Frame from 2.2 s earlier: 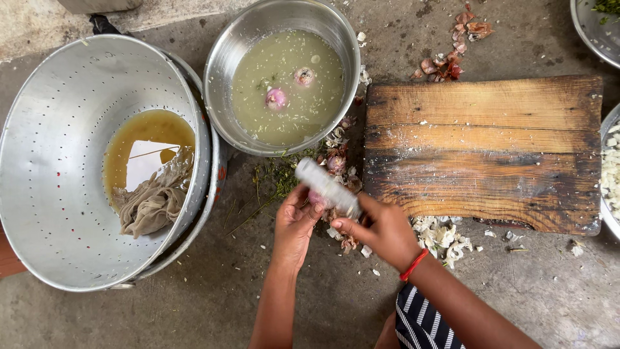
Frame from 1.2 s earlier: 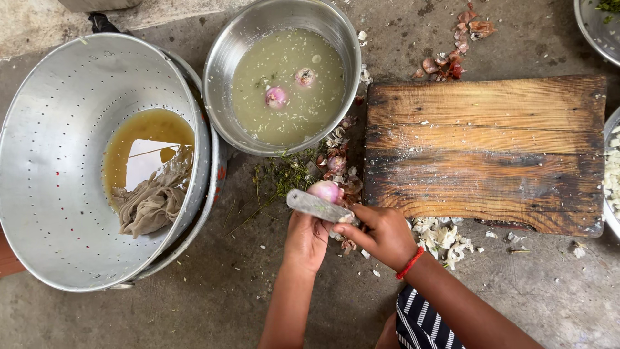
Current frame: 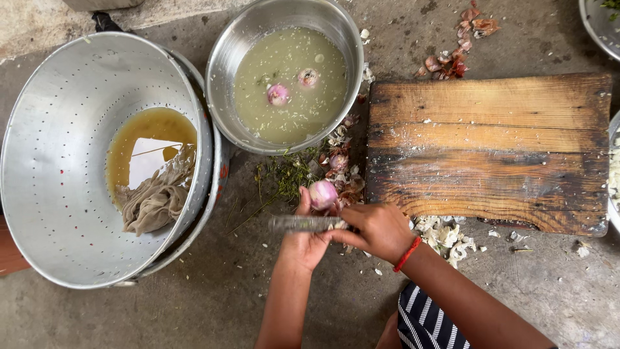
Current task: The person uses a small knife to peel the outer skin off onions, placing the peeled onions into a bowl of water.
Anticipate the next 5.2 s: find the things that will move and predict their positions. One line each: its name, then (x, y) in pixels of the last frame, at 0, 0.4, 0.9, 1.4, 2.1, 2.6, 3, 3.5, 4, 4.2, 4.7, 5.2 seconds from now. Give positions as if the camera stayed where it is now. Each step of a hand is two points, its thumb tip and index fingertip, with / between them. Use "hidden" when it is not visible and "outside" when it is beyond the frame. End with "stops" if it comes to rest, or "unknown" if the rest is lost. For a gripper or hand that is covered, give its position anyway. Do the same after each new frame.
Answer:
small knife with brown handle: (334, 224) (342, 196) (347, 191) (349, 194) (354, 190) (346, 190) (348, 190) (357, 180) (347, 190) (349, 191) (346, 202) (354, 191)
small red onion: (323, 195) (302, 195) (306, 199) (325, 201) (332, 196) (334, 201) (330, 193) (341, 198) (328, 191) (332, 201) (311, 194) (320, 196)
left hand: (308, 195)/(324, 193) (284, 194)/(300, 190) (296, 199)/(304, 193) (312, 200)/(322, 190) (318, 203)/(329, 181) (326, 202)/(331, 178) (337, 200)/(324, 175) (337, 201)/(336, 175) (334, 199)/(326, 178) (326, 203)/(324, 189) (298, 194)/(302, 179) (303, 194)/(310, 186)
right hand: (331, 235)/(344, 221) (346, 213)/(357, 212) (346, 204)/(366, 219) (331, 220)/(359, 210) (337, 214)/(358, 201) (340, 199)/(354, 202) (346, 199)/(355, 218) (358, 194)/(356, 203) (350, 202)/(346, 211) (350, 209)/(345, 218) (345, 222)/(354, 217) (335, 220)/(359, 203)

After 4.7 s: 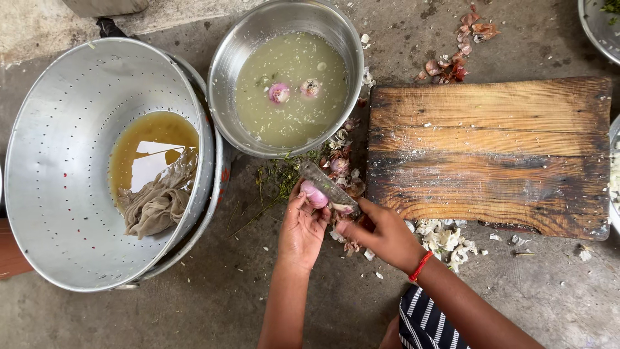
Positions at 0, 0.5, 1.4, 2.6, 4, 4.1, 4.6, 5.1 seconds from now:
small knife with brown handle: (349, 203) (357, 192) (352, 204) (340, 232) (332, 216) (341, 207) (348, 195) (341, 186)
small red onion: (314, 194) (323, 196) (339, 211) (338, 216) (323, 198) (314, 203) (313, 201) (326, 196)
left hand: (301, 194)/(305, 179) (306, 194)/(313, 187) (324, 199)/(335, 192) (321, 208)/(329, 202) (322, 207)/(311, 188) (308, 206)/(307, 191) (298, 203)/(306, 188) (321, 199)/(323, 183)
right hand: (347, 222)/(356, 218) (338, 221)/(362, 203) (344, 221)/(368, 217) (337, 248)/(363, 238) (328, 227)/(340, 228) (332, 224)/(344, 225) (332, 218)/(355, 210) (326, 209)/(346, 205)

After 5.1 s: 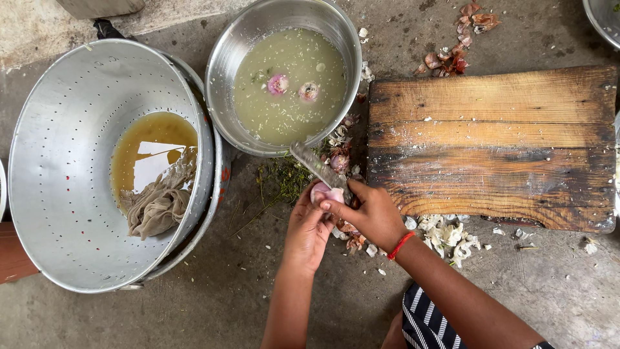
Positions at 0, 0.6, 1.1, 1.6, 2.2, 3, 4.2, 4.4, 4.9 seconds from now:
small knife with brown handle: (339, 184) (356, 211) (352, 185) (350, 196) (350, 188) (342, 195) (347, 199) (349, 206) (372, 202)
small red onion: (325, 195) (330, 192) (324, 202) (329, 208) (318, 202) (331, 211) (333, 205) (332, 193) (309, 171)
left hand: (319, 197)/(321, 181) (334, 202)/(325, 178) (320, 204)/(322, 185) (325, 206)/(331, 191) (307, 197)/(322, 189) (312, 196)/(337, 199) (323, 198)/(332, 181) (319, 198)/(323, 178) (322, 180)/(300, 156)
right hand: (324, 207)/(344, 203) (354, 195)/(364, 223) (346, 197)/(360, 202) (338, 212)/(355, 207) (353, 201)/(365, 206) (335, 210)/(352, 208) (337, 212)/(355, 201) (343, 220)/(361, 211) (370, 230)/(380, 216)

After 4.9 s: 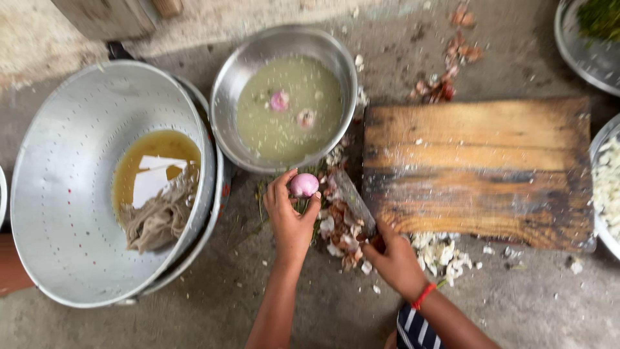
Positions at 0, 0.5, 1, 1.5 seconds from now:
small knife with brown handle: (364, 216) (388, 198) (428, 204) (480, 242)
small red onion: (304, 185) (297, 127) (291, 133) (284, 139)
left hand: (316, 194)/(295, 171) (311, 154)/(302, 136) (295, 182)/(288, 159) (310, 205)/(300, 171)
right hand: (362, 244)/(372, 230) (379, 218)/(384, 220) (414, 204)/(408, 203) (466, 241)/(457, 241)

